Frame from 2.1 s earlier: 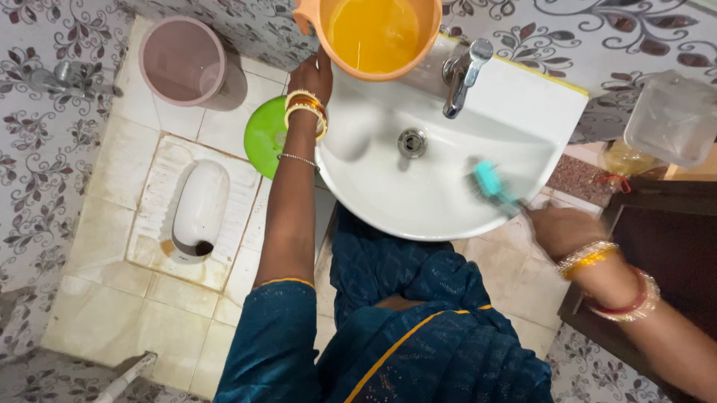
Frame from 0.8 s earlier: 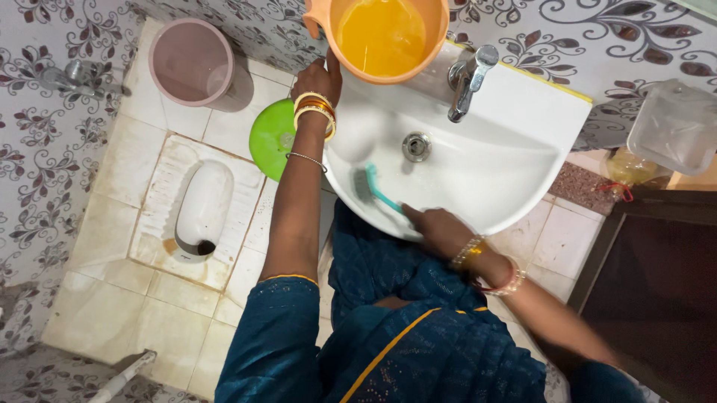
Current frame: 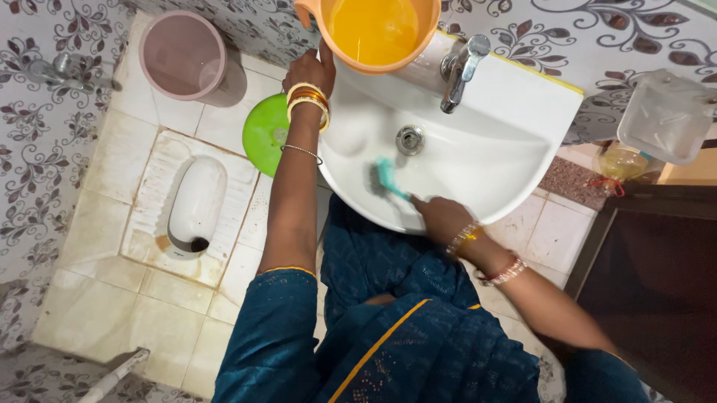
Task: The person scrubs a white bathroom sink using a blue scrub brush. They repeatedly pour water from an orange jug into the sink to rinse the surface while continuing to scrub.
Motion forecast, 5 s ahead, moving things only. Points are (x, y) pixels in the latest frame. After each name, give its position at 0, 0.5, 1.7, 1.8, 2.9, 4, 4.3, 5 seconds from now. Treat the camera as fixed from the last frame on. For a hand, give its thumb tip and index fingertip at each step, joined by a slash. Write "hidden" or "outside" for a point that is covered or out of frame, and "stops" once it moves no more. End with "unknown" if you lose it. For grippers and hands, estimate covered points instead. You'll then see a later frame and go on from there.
turquoise scrub brush: (399, 191) (446, 189) (437, 200) (409, 193) (423, 209) (405, 171) (413, 171) (496, 160)
left hand: (324, 40)/(319, 53) (324, 40)/(317, 58) (491, 75)/(486, 53) (492, 85)/(489, 65) (521, 59)/(507, 79) (355, 96)/(353, 95) (330, 58)/(329, 63) (328, 56)/(331, 69)
right hand: (426, 218)/(411, 191) (461, 210)/(456, 193) (459, 226)/(448, 209) (431, 218)/(420, 196) (445, 235)/(434, 213) (415, 197)/(409, 177) (437, 205)/(424, 174) (517, 177)/(504, 161)

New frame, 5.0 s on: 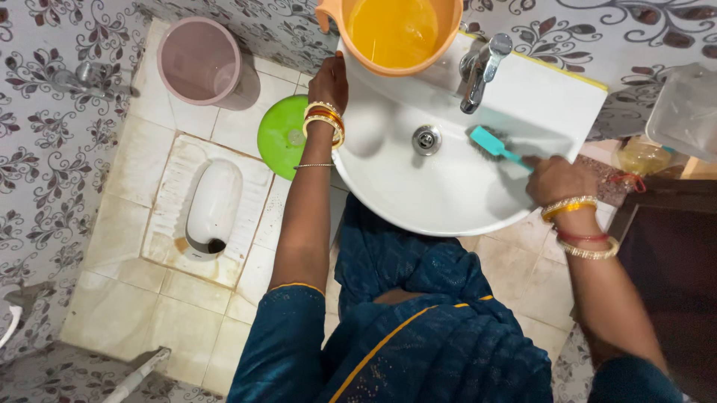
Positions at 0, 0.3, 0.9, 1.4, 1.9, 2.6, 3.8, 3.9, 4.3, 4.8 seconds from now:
turquoise scrub brush: (512, 157) (388, 165) (389, 177) (395, 181) (399, 188) (478, 201) (492, 201) (492, 200) (497, 199) (493, 186)
left hand: (338, 54)/(342, 66) (338, 54)/(341, 65) (337, 53)/(338, 69) (338, 51)/(338, 68) (354, 83)/(341, 73) (509, 86)/(508, 65) (534, 56)/(520, 60) (516, 66)/(510, 69) (471, 81)/(487, 76) (361, 104)/(362, 94)
right hand: (534, 174)/(519, 158) (410, 193)/(404, 175) (414, 206)/(410, 189) (421, 211)/(418, 194) (427, 219)/(423, 201) (497, 221)/(490, 209) (507, 222)/(505, 208) (507, 223)/(506, 208) (513, 223)/(510, 207) (503, 213)/(504, 201)

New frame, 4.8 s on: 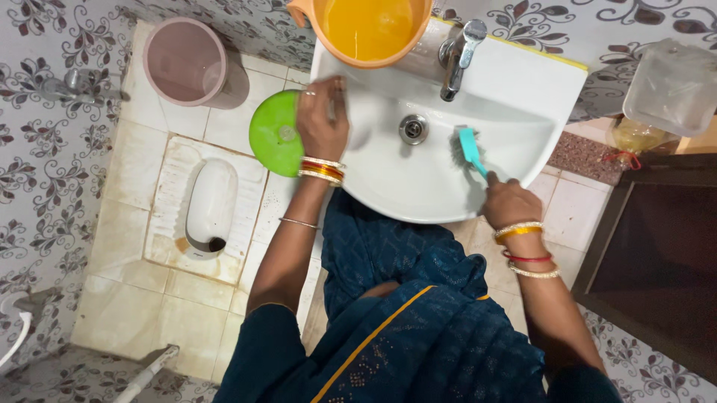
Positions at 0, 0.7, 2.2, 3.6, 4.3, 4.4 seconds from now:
turquoise scrub brush: (479, 167) (372, 159) (375, 156) (356, 150) (360, 114) (397, 122)
left hand: (338, 93)/(338, 82) (304, 61)/(315, 74) (302, 56)/(315, 81) stops
right hand: (490, 193)/(491, 181) (389, 186)/(387, 167) (391, 181)/(388, 162) (370, 172)/(364, 154) (381, 142)/(374, 120) (421, 143)/(408, 121)

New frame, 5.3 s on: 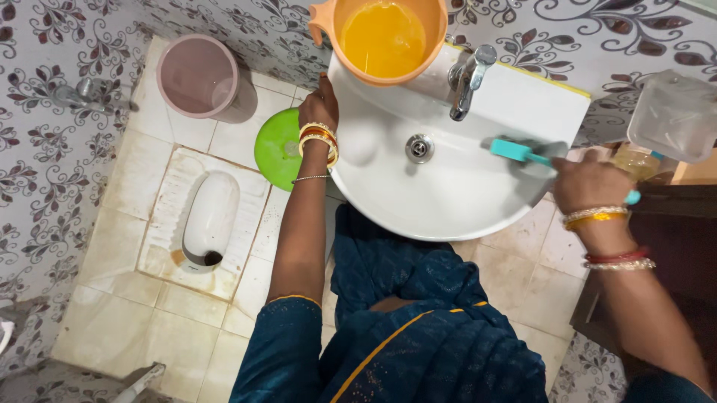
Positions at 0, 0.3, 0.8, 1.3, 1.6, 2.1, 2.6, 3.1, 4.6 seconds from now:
turquoise scrub brush: (544, 161) (386, 115) (515, 185) (478, 201) (374, 178) (509, 181) (400, 193) (369, 159) (443, 153)
right hand: (561, 170)/(552, 165) (423, 149)/(404, 123) (535, 200)/(536, 196) (498, 217)/(490, 206) (391, 203)/(388, 186) (518, 210)/(515, 187) (427, 211)/(414, 195) (386, 186)/(384, 170) (468, 139)/(454, 147)

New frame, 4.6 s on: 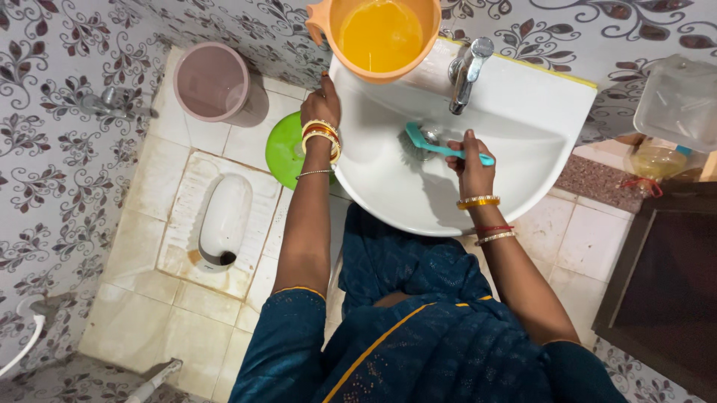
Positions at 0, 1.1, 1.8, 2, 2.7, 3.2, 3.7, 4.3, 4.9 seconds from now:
turquoise scrub brush: (446, 150) (447, 180) (407, 156) (417, 174) (440, 185) (430, 129) (449, 151) (440, 185) (454, 208)
right hand: (470, 135)/(457, 143) (477, 164)/(465, 173) (440, 151)/(431, 152) (450, 160)/(443, 164) (475, 160)/(466, 166) (441, 130)/(434, 124) (461, 149)/(455, 148) (470, 173)/(460, 180) (468, 203)/(466, 203)

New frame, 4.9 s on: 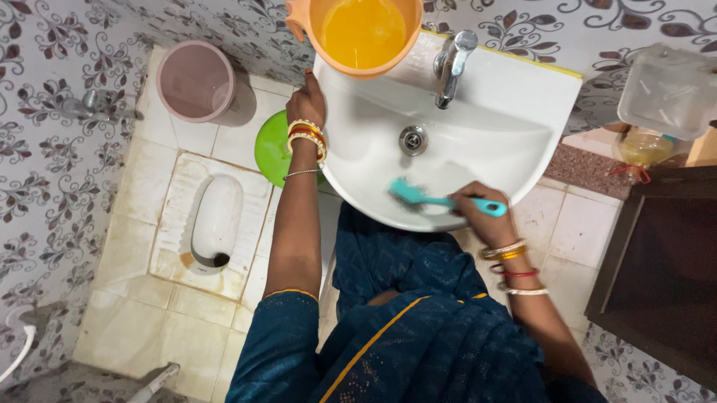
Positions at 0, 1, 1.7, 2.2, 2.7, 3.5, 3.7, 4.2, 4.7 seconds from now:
turquoise scrub brush: (445, 201) (514, 121) (574, 143) (573, 149) (531, 138) (525, 145) (489, 134) (477, 120) (517, 127)
right hand: (458, 196)/(456, 196) (538, 137)/(535, 133) (581, 160)/(579, 151) (589, 170)/(583, 166) (563, 156)/(556, 153) (541, 163)/(541, 153) (499, 159)/(501, 147) (496, 138)/(495, 130) (543, 132)/(540, 127)

